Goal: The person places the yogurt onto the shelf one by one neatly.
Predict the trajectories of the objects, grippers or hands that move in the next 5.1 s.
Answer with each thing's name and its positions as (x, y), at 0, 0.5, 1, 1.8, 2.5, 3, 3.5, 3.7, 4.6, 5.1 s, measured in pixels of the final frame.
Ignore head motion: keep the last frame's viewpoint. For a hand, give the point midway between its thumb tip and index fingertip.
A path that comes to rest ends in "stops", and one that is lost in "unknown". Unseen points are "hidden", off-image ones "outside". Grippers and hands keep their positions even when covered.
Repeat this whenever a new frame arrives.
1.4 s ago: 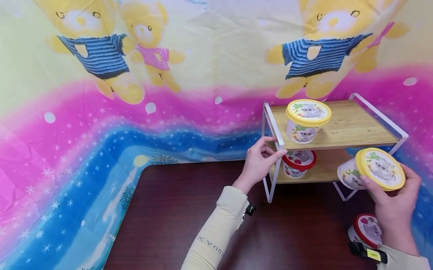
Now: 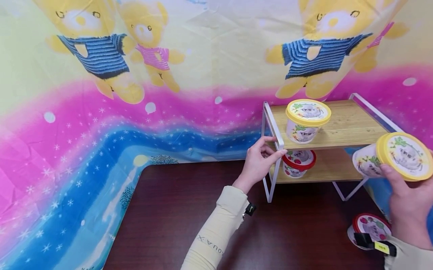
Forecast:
yellow-lidded yogurt cup: (394, 158) (396, 154) (397, 149) (396, 140) (390, 132) (382, 124) (379, 119) (379, 118) (373, 115) (370, 115)
right hand: (405, 158) (408, 153) (409, 152) (406, 141) (402, 130) (396, 122) (393, 117) (392, 115) (387, 110) (383, 110)

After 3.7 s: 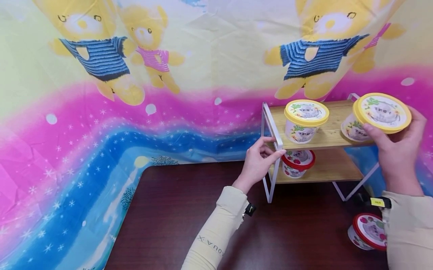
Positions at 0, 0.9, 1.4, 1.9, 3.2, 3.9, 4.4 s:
yellow-lidded yogurt cup: (376, 118) (371, 115) (367, 115) stops
right hand: (389, 115) (384, 109) (380, 109) (380, 107) (382, 108) (388, 107) (391, 110)

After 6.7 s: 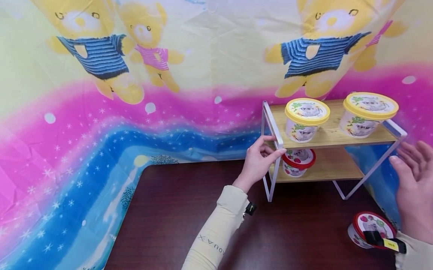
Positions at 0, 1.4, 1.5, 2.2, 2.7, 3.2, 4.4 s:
right hand: (412, 151) (405, 181) (403, 183) (401, 197) (402, 206) (399, 214) (387, 228)

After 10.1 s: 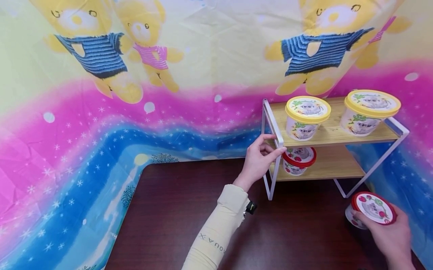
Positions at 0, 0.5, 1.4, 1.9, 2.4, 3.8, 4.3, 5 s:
red-lidded yogurt cup: (370, 211) (371, 206) (368, 197) (370, 194) (370, 190) (370, 179) (365, 173) (358, 164)
right hand: (381, 210) (382, 205) (379, 195) (382, 191) (382, 187) (379, 176) (374, 169) (368, 160)

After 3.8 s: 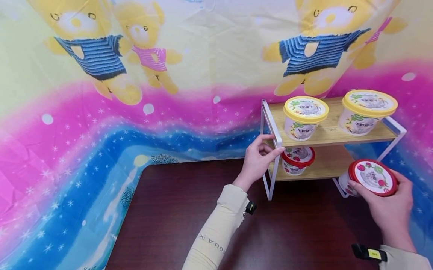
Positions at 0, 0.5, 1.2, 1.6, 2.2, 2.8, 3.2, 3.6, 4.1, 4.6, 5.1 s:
red-lidded yogurt cup: (368, 178) (363, 172) (357, 164) (351, 160) (344, 158) (342, 158) stops
right hand: (377, 175) (373, 168) (366, 160) (361, 154) (354, 149) unknown

